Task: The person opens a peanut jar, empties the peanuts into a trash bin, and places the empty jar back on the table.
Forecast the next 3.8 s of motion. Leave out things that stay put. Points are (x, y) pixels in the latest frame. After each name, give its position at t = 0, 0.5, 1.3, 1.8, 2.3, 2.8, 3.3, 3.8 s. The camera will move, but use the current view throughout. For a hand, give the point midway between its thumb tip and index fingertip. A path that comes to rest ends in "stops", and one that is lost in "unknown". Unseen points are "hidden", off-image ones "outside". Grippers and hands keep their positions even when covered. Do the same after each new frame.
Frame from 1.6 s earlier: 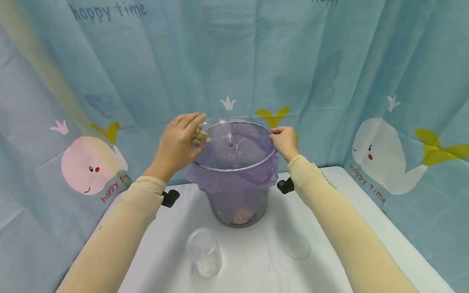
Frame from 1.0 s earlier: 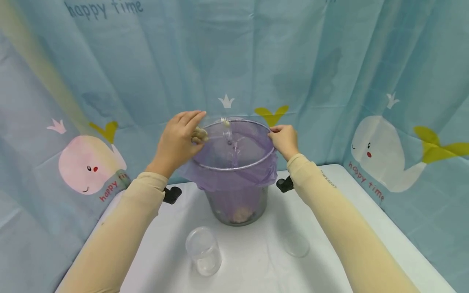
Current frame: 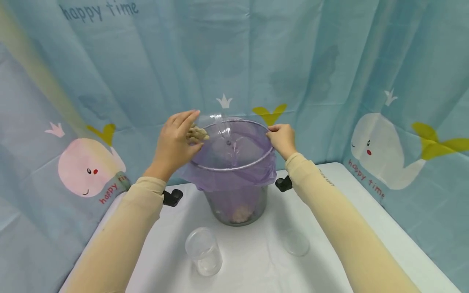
clear plastic peanut jar: (206, 129) (203, 128) (209, 134) (203, 125) (203, 126) (212, 137) (211, 138) (214, 138)

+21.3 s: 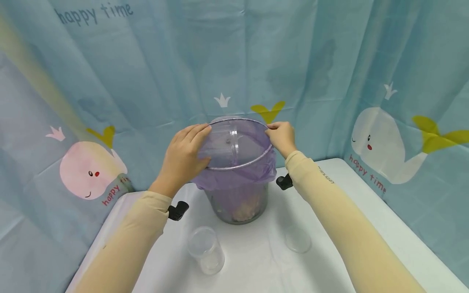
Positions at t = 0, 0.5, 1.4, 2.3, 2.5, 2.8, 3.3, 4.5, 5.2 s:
clear plastic peanut jar: (218, 146) (209, 149) (208, 165) (224, 190) (229, 194) (237, 202) (247, 213) (256, 234) (254, 236)
left hand: (202, 142) (193, 149) (194, 170) (212, 195) (217, 199) (225, 207) (239, 220) (252, 242) (250, 245)

